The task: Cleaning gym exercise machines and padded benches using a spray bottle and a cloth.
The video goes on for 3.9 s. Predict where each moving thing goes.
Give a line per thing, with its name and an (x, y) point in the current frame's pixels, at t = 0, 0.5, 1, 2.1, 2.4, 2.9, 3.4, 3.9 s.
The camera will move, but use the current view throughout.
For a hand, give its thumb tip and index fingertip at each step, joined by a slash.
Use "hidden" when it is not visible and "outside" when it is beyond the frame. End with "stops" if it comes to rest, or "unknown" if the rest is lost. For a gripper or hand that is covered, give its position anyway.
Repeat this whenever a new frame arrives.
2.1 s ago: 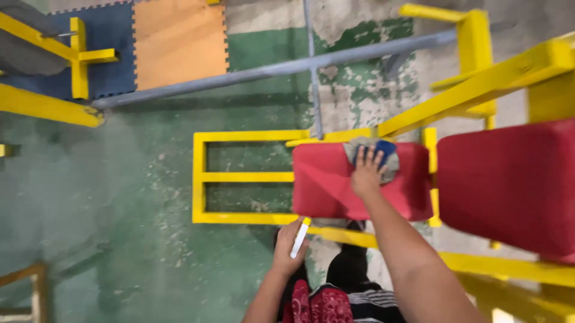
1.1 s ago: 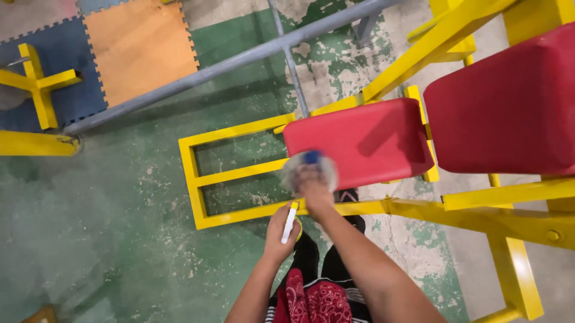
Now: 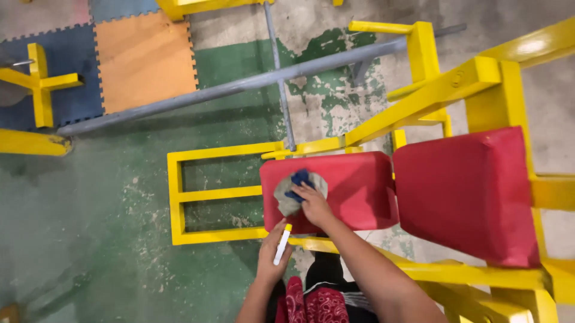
yellow spray bottle with white trigger head: (282, 247) (290, 277) outside outside outside outside outside outside
grey and blue cloth: (299, 190) (311, 244) outside outside outside outside outside outside
left hand: (287, 247)/(284, 223) (296, 280)/(301, 257) outside outside outside outside outside outside
right hand: (304, 202)/(291, 184) (320, 260)/(314, 239) outside outside outside outside outside outside

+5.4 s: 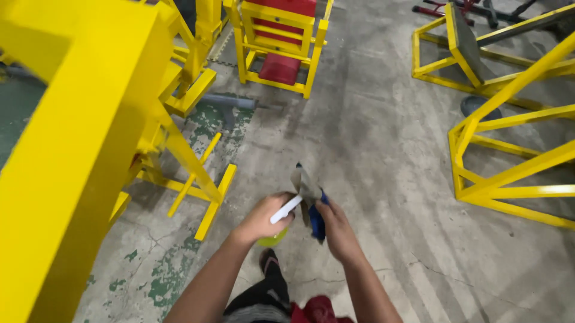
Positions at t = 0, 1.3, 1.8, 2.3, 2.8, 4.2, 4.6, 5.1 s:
yellow spray bottle with white trigger head: (279, 220) outside outside outside outside outside outside outside
grey and blue cloth: (311, 201) outside outside outside outside outside outside outside
left hand: (291, 215)/(296, 203) outside outside outside outside outside outside outside
right hand: (321, 201)/(313, 196) outside outside outside outside outside outside outside

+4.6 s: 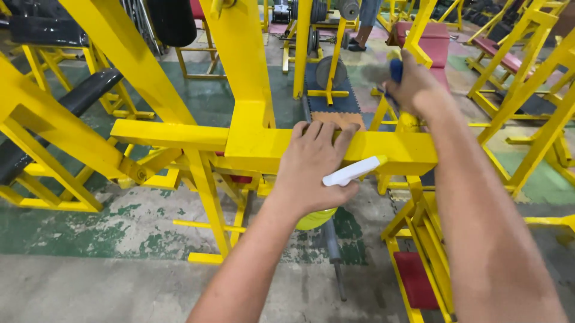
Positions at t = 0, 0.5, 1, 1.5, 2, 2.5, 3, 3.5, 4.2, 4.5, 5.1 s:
yellow spray bottle with white trigger head: (331, 193) (327, 195) (324, 197) (247, 206) (217, 201) (231, 195) (227, 202) (240, 200) (219, 220) (189, 252) (101, 291)
grey and blue cloth: (394, 79) (382, 91) (388, 131) (401, 149) (304, 146) (398, 145) (286, 141) (377, 138) (273, 136) (217, 158) (140, 244)
left hand: (355, 186)/(353, 126) (350, 187)/(349, 134) (349, 185)/(342, 132) (275, 186)/(284, 133) (243, 188)/(259, 146) (255, 180)/(266, 140) (247, 180)/(240, 119) (254, 180)/(250, 126) (229, 203)/(210, 147) (202, 238)/(215, 219) (119, 273)/(128, 263)
right hand: (387, 85)/(409, 47) (375, 105)/(386, 64) (401, 150)/(397, 122) (397, 180)/(396, 134) (284, 167)/(288, 134) (398, 178)/(393, 138) (268, 161)/(268, 117) (395, 170)/(394, 133) (248, 161)/(250, 118) (207, 192)/(203, 158) (167, 240)/(163, 237)

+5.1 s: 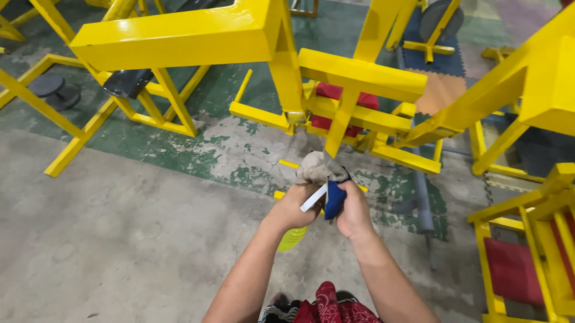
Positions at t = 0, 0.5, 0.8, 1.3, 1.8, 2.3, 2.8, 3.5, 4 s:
yellow spray bottle with white trigger head: (301, 217) (308, 175) (323, 133) (330, 108) (328, 105) (317, 101) (318, 110) (336, 139) (333, 132)
grey and blue cloth: (324, 181) (409, 102) (417, 77) (402, 76) (399, 83) (322, 56) (351, 77) (366, 153) (372, 133)
left hand: (316, 205)/(325, 197) (318, 170)/(326, 155) (330, 130)/(334, 113) (334, 102)/(340, 84) (338, 95)/(336, 75) (322, 100)/(319, 67) (321, 106)/(321, 70) (341, 140)/(340, 123) (336, 129)/(326, 120)
right hand: (343, 183)/(336, 178) (407, 114)/(410, 108) (399, 85)/(411, 59) (376, 87)/(391, 58) (389, 107)/(395, 79) (310, 78)/(303, 49) (356, 102)/(344, 77) (375, 144)/(370, 144) (365, 133)/(370, 123)

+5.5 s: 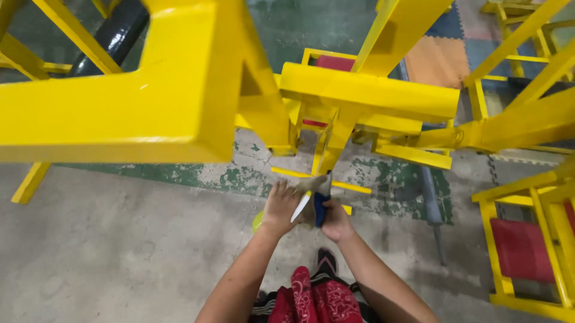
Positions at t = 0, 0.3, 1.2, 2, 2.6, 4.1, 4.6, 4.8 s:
yellow spray bottle with white trigger head: (283, 214) (274, 249) (303, 255) (309, 261) (311, 258) (328, 278) (349, 302) (373, 308)
grey and blue cloth: (318, 193) (303, 233) (332, 149) (330, 156) (330, 157) (334, 172) (361, 271) (379, 266)
left hand: (299, 218)/(296, 193) (287, 246)/(285, 237) (310, 257)/(305, 239) (320, 255)/(313, 240) (323, 254)/(316, 239) (337, 273)/(332, 259) (363, 291)/(359, 279) (386, 296)/(380, 284)
right hand: (324, 203)/(315, 196) (310, 232)/(302, 227) (322, 167)/(319, 155) (327, 166)/(322, 159) (326, 167)/(321, 159) (330, 182)/(328, 176) (368, 262)/(358, 254) (388, 258)/(380, 258)

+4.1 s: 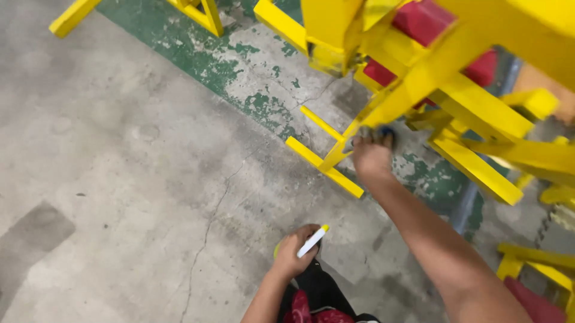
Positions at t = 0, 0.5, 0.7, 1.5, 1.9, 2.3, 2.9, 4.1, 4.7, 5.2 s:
yellow spray bottle with white trigger head: (304, 245) (312, 283) (336, 303) outside outside outside outside outside outside outside
grey and blue cloth: (370, 138) (343, 258) (367, 263) (511, 317) outside outside outside outside outside outside
left hand: (315, 246)/(318, 229) (334, 280)/(337, 265) (358, 300)/(358, 283) outside outside outside outside outside outside outside
right hand: (360, 147)/(361, 140) (357, 253)/(350, 238) (383, 261)/(372, 256) outside/(515, 314) outside outside outside outside outside outside

